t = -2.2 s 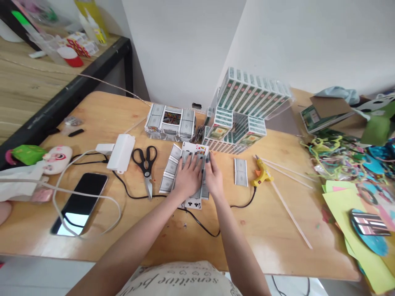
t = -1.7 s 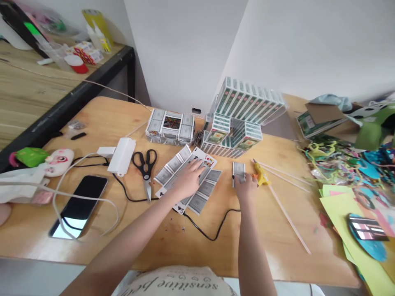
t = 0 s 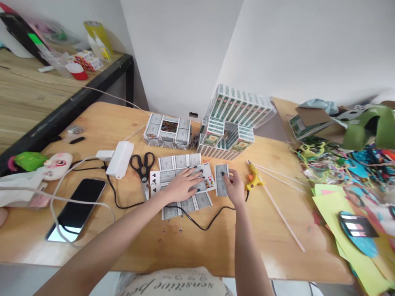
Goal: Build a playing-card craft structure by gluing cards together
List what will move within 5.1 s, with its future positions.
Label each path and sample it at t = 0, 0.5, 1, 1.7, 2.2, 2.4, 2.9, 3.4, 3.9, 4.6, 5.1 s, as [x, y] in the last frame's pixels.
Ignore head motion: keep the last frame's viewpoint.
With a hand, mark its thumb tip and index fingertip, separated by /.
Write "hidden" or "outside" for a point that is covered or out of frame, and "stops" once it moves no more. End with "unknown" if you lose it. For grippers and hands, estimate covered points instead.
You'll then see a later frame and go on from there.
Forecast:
right hand: [224, 173]/[225, 173] [226, 177]/[228, 174] [223, 173]/[224, 170] [227, 172]/[228, 169] [224, 173]/[226, 169] [226, 173]/[227, 169] [226, 173]/[227, 169] [223, 171]/[224, 167] [222, 171]/[221, 168] [220, 171]/[221, 164] [220, 171]/[222, 164]

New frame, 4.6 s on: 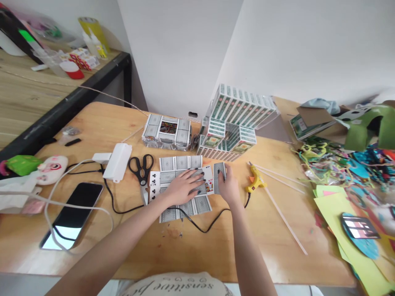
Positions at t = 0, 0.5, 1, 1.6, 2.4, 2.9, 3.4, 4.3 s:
right hand: [221, 173]/[222, 166] [221, 174]/[222, 166] [220, 174]/[219, 170] [219, 173]/[218, 170] [219, 172]/[217, 169] [218, 172]/[217, 172] [219, 171]/[219, 170] [224, 171]/[222, 177]

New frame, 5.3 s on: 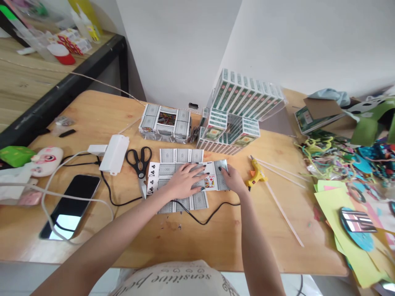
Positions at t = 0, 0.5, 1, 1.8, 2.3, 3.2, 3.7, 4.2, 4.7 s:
right hand: [221, 168]/[222, 172] [221, 166]/[221, 169] [219, 166]/[217, 164] [220, 166]/[217, 163] [220, 166]/[217, 164] [218, 165]/[217, 164] [219, 165]/[217, 163] [219, 165]/[218, 162] [220, 165]/[219, 167]

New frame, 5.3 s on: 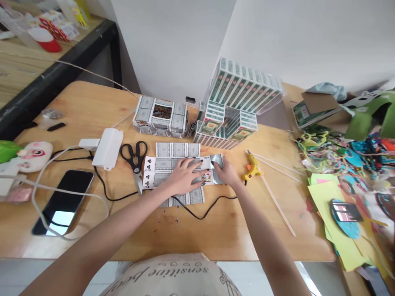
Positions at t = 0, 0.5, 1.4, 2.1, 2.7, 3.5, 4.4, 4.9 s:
left hand: [204, 183]/[208, 172] [203, 182]/[206, 168] [202, 181]/[207, 167] [203, 166]/[207, 157] [203, 157]/[203, 156] [202, 158]/[204, 157] [202, 159]/[205, 157] [205, 160]/[208, 156]
right hand: [215, 164]/[217, 163] [218, 160]/[218, 164] [218, 160]/[217, 164] [217, 161]/[216, 163] [217, 162]/[217, 164] [216, 162]/[216, 164] [216, 162]/[216, 160] [220, 170]/[222, 168]

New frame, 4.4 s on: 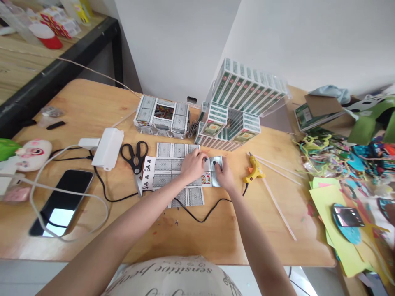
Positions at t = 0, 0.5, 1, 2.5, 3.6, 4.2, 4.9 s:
folded gray-backed playing card: [217, 171] [217, 171] [217, 170] [209, 168] [208, 168] [210, 169] [207, 173]
left hand: [203, 161]/[207, 159] [206, 162]/[209, 158] [207, 162]/[210, 158] [198, 176]/[202, 169] [200, 179]/[202, 168] [203, 159]/[205, 150] [211, 154]/[205, 160]
right hand: [217, 164]/[217, 162] [221, 173]/[223, 170] [219, 179]/[223, 174] [209, 164]/[211, 164] [206, 165]/[209, 163] [211, 179]/[210, 173] [206, 176]/[204, 172]

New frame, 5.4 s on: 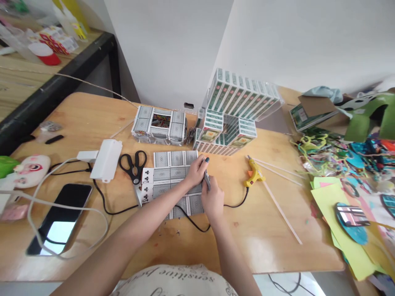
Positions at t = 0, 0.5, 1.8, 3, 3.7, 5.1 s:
flat panel of glued playing cards: [175, 183] [175, 183] [175, 183] [174, 191] stops
left hand: [208, 160]/[204, 167] [208, 160]/[205, 166] [203, 164]/[211, 161] [193, 167]/[197, 165] [193, 169]/[195, 168] [177, 165]/[179, 164]
right hand: [206, 182]/[204, 181] [205, 182]/[204, 181] [204, 183]/[202, 186] [204, 191]/[205, 178] [203, 195]/[204, 182] [205, 192]/[203, 182]

